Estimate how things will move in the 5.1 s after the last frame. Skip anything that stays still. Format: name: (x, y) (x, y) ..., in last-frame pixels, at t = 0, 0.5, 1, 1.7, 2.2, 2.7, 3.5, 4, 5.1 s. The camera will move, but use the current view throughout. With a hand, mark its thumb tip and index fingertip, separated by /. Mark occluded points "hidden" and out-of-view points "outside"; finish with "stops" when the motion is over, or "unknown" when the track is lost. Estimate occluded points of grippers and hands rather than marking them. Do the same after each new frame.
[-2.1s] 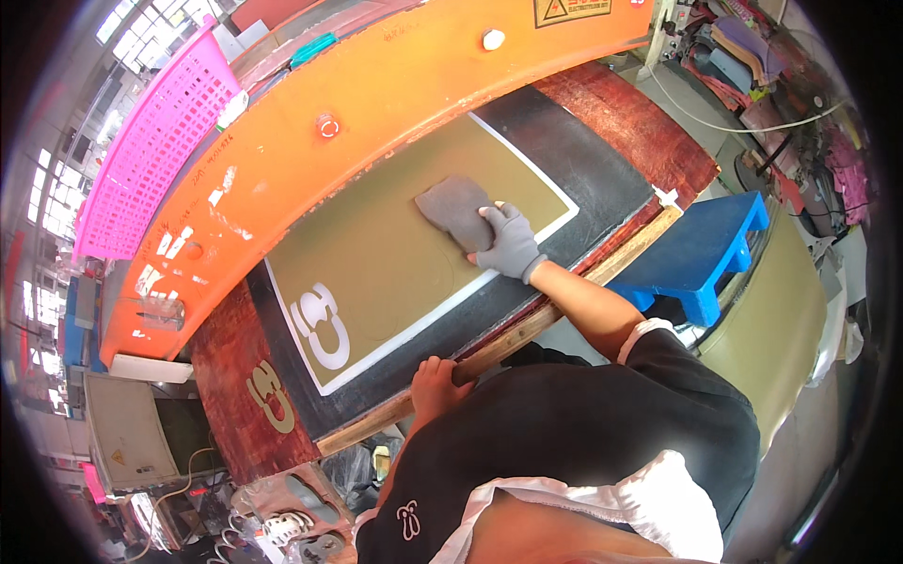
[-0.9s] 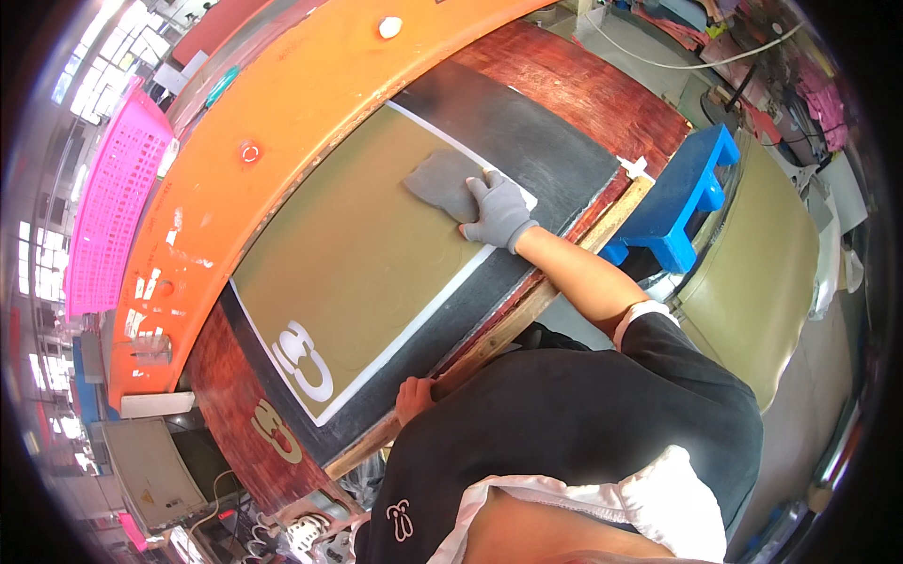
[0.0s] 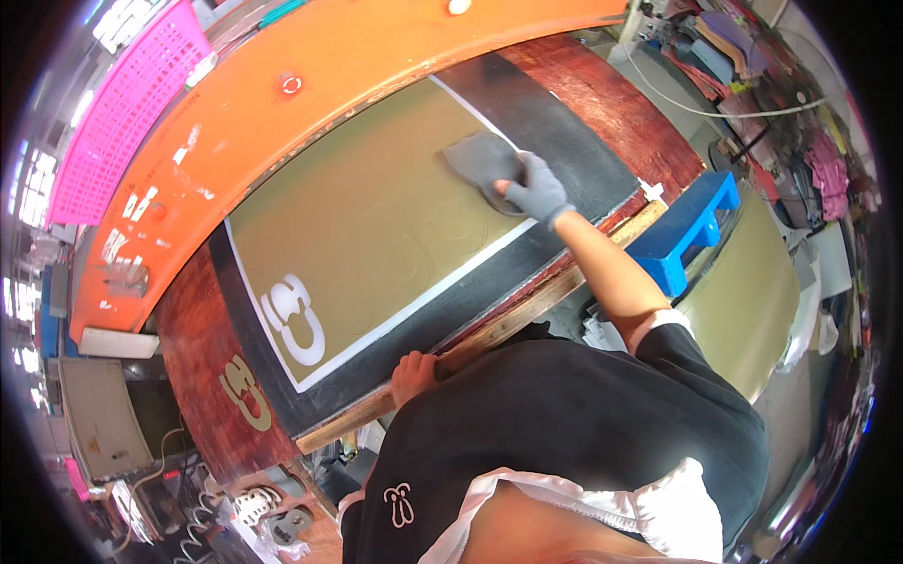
left hand: (449, 373)/(435, 361) (456, 380)/(438, 361) (452, 379)/(436, 362) (443, 378)/(426, 359) (466, 224)/(425, 212) (499, 183)/(429, 173) (443, 213)/(495, 173) (432, 191)/(470, 158) (443, 179)/(438, 147)
right hand: (501, 186)/(520, 156) (624, 455)/(576, 479) (660, 526)/outside (733, 511)/(702, 537) (609, 212)/(606, 194) (596, 229)/(592, 216) (594, 226)/(593, 217) (590, 224)/(590, 200) (521, 225)/(526, 180)

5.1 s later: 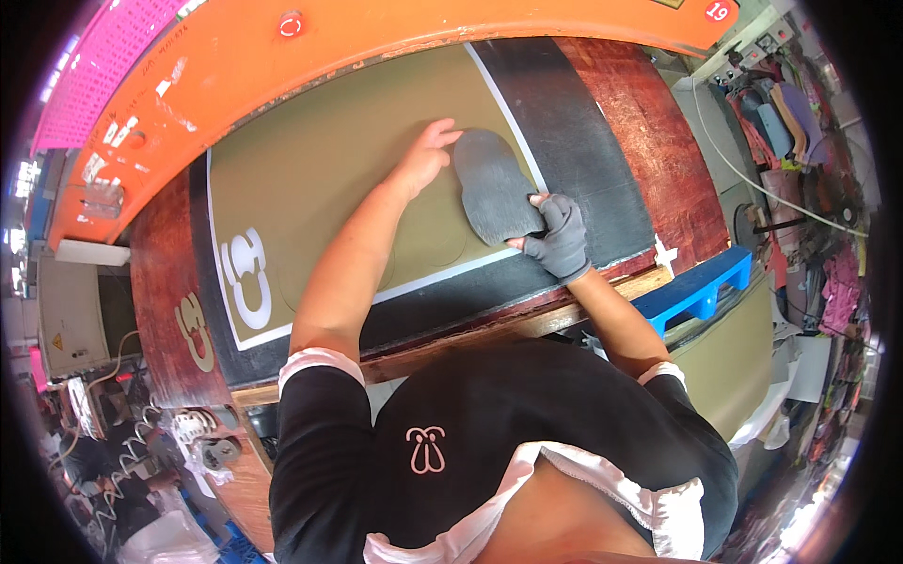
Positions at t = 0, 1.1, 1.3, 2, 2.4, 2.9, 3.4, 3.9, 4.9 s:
grey sole-shaped metal cutting die: (495, 186) (500, 190) (500, 190) (500, 190) (514, 201) (521, 240) (528, 280) (533, 318) (626, 387)
olive green material sheet: (360, 190) (360, 190) (360, 190) (360, 190) (358, 206) (366, 238) (375, 274) (385, 309) (441, 389)
red wooden sliding press table with black mat: (409, 211) (409, 211) (409, 211) (390, 216) (400, 201) (442, 184) (405, 207) (418, 231) (433, 297)
left hand: (446, 164)/(453, 122) (390, 291)/(400, 262) (382, 354)/(392, 334) (360, 354)/(353, 360) (345, 320)/(339, 326) (342, 297)/(337, 303) (347, 296)/(340, 296) (393, 372)/(379, 378) (419, 463)/(413, 461)
right hand: (513, 243)/(536, 199) (536, 246)/(552, 217) (534, 239)/(545, 214) (548, 287)/(555, 284) (535, 269)/(542, 259) (610, 253)/(603, 240) (519, 259)/(532, 250) (542, 334)/(564, 312) (612, 383)/(643, 355)

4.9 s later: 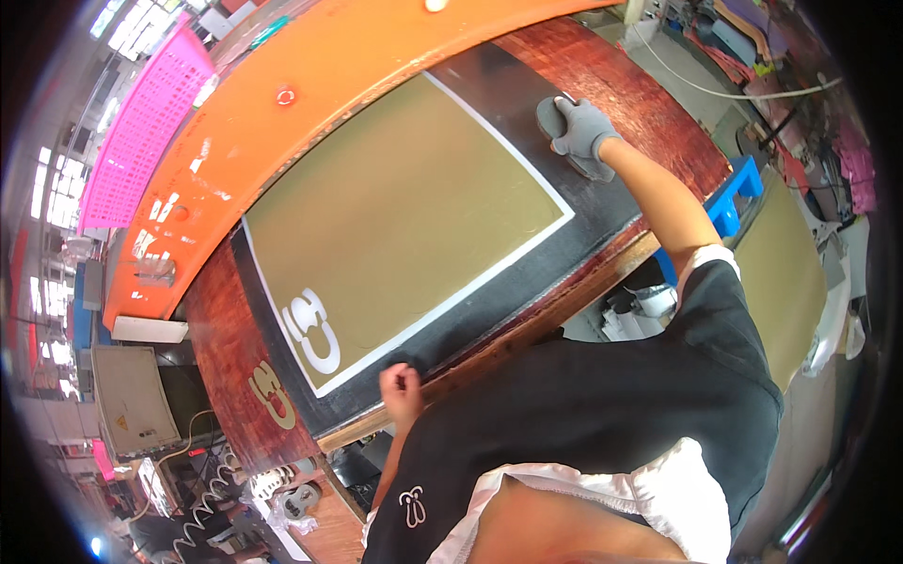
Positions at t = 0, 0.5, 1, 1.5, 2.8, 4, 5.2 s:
grey sole-shaped metal cutting die: (573, 137) (584, 155) stops
olive green material sheet: (395, 223) (399, 226) (389, 224) (390, 243) (382, 249) (380, 238) (394, 226)
bunch of olive horseshoe-shaped cut pieces: hidden hidden hidden hidden (318, 177) (434, 218) (528, 247)
left hand: (411, 371)/(404, 369) (317, 369)/(302, 375) (317, 390)/(313, 388) (361, 374)/(373, 368) (376, 375)/(387, 376) (460, 319)/(481, 306) (518, 269)/(539, 259)
right hand: (557, 143)/(561, 106) (543, 202)/(542, 192) (560, 205)/(564, 206) (513, 216)/(507, 197) (328, 161)/(329, 172) (468, 253)/(448, 238) (558, 259)/(541, 238)

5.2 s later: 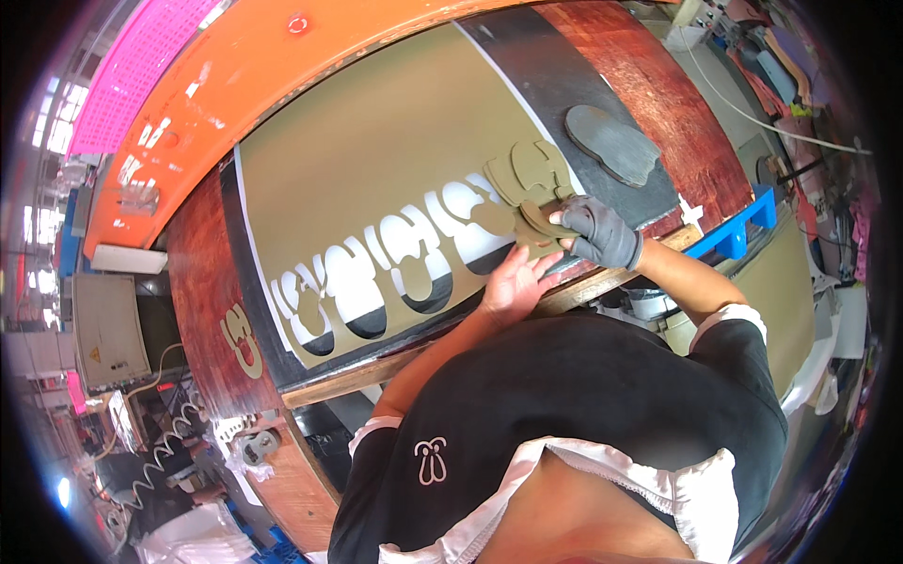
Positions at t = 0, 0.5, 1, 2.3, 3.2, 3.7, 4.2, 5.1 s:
olive green material sheet: (395, 176) (395, 173) (404, 166) (346, 197) (382, 169) (382, 169) (406, 171) (309, 214)
bunch of olive horseshoe-shaped cut pieces: (536, 226) (539, 198) (577, 69) (259, 167) (470, 242) (527, 172) (685, 60) (411, 215)
left hand: (521, 246)/(545, 239) (519, 246)/(531, 247) (526, 280)/(548, 281) (357, 301)/(372, 273) (422, 237)/(439, 209) (465, 224)/(456, 188) (506, 257)/(518, 234) (375, 227)/(374, 220)
right hand: (565, 245)/(553, 219) (563, 194)/(548, 176) (598, 35)/(576, 36) (214, 96)/(217, 111) (480, 193)/(474, 168) (568, 137)/(553, 135) (730, 27)/(706, 15) (426, 146)/(410, 154)

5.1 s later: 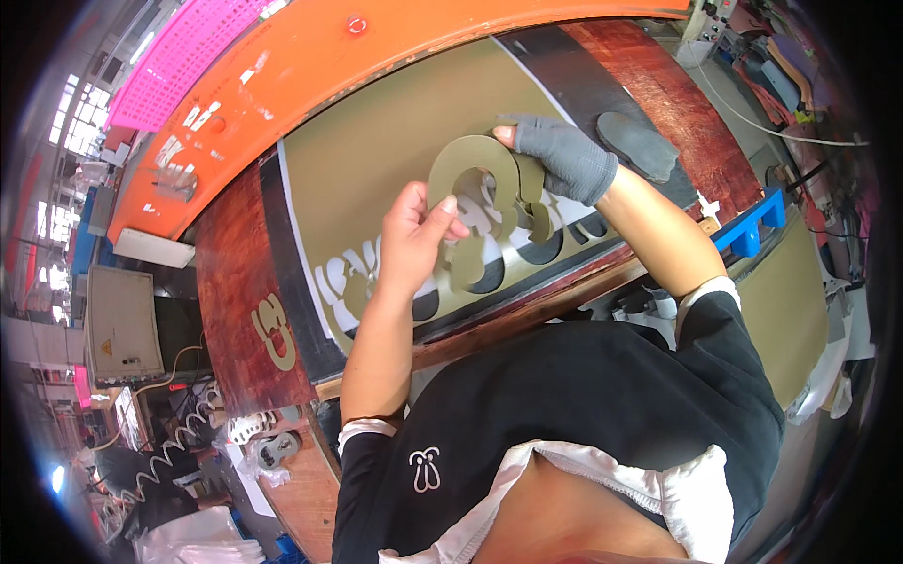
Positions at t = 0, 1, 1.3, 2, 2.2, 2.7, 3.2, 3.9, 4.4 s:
bunch of olive horseshoe-shaped cut pieces: (483, 190) (382, 232) (390, 229) (430, 268) (428, 269) (422, 277) (395, 290) (397, 294) (383, 312)
left hand: (448, 200)/(445, 195) (387, 240)/(350, 199) (397, 245)/(403, 223) (406, 300)/(421, 295) (416, 297)/(431, 293) (404, 301)/(415, 287) (376, 309)/(383, 305) (387, 304)/(385, 290) (368, 302)/(354, 287)
right hand: (501, 129)/(481, 138) (429, 168)/(410, 166) (419, 156)/(403, 158) (439, 319)/(425, 314) (441, 324)/(424, 311) (467, 271)/(452, 277) (445, 269)/(424, 260) (465, 256)/(444, 251) (469, 283)/(433, 281)

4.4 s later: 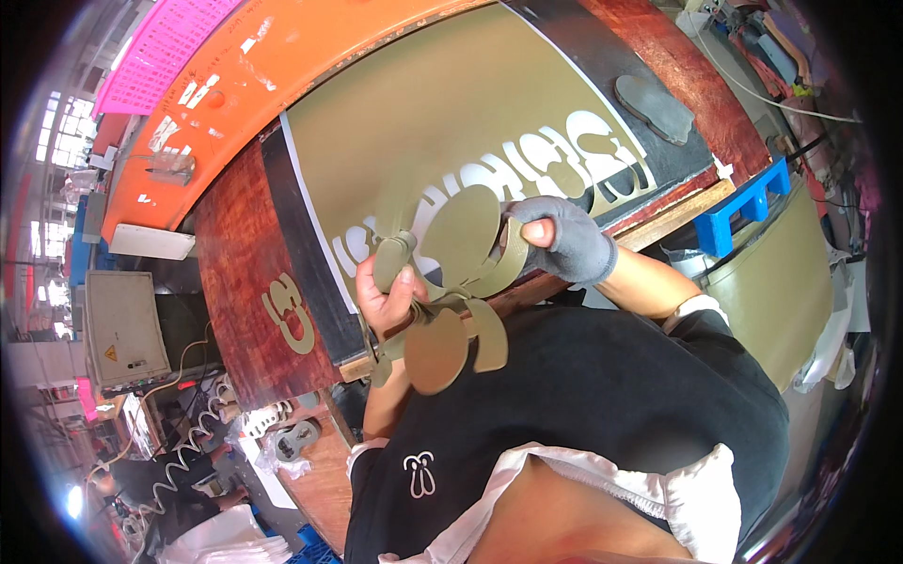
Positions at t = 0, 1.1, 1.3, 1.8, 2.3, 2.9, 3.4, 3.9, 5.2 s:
olive green material sheet: (449, 130) (449, 130) (449, 130) (449, 130) (449, 130) (449, 130) (444, 147) (440, 148) (462, 169)
bunch of olive horseshoe-shaped cut pieces: (449, 268) (273, 269) (227, 221) (289, 310) stops
left hand: (403, 267)/(385, 253) (239, 258)/(239, 254) (199, 243)/(206, 246) (277, 329)/(280, 329) (304, 334)/(288, 347) (296, 328)/(287, 341) (387, 263)/(366, 260) (471, 281)/(458, 265) (375, 353)/(377, 346)
right hand: (527, 235)/(484, 236) (522, 290)/(517, 283) (526, 286)/(521, 278) (525, 281)/(524, 276) (527, 279)/(522, 272) (635, 169)/(643, 149) (583, 168)/(574, 143) (610, 159)/(604, 149) (677, 196)/(674, 203)

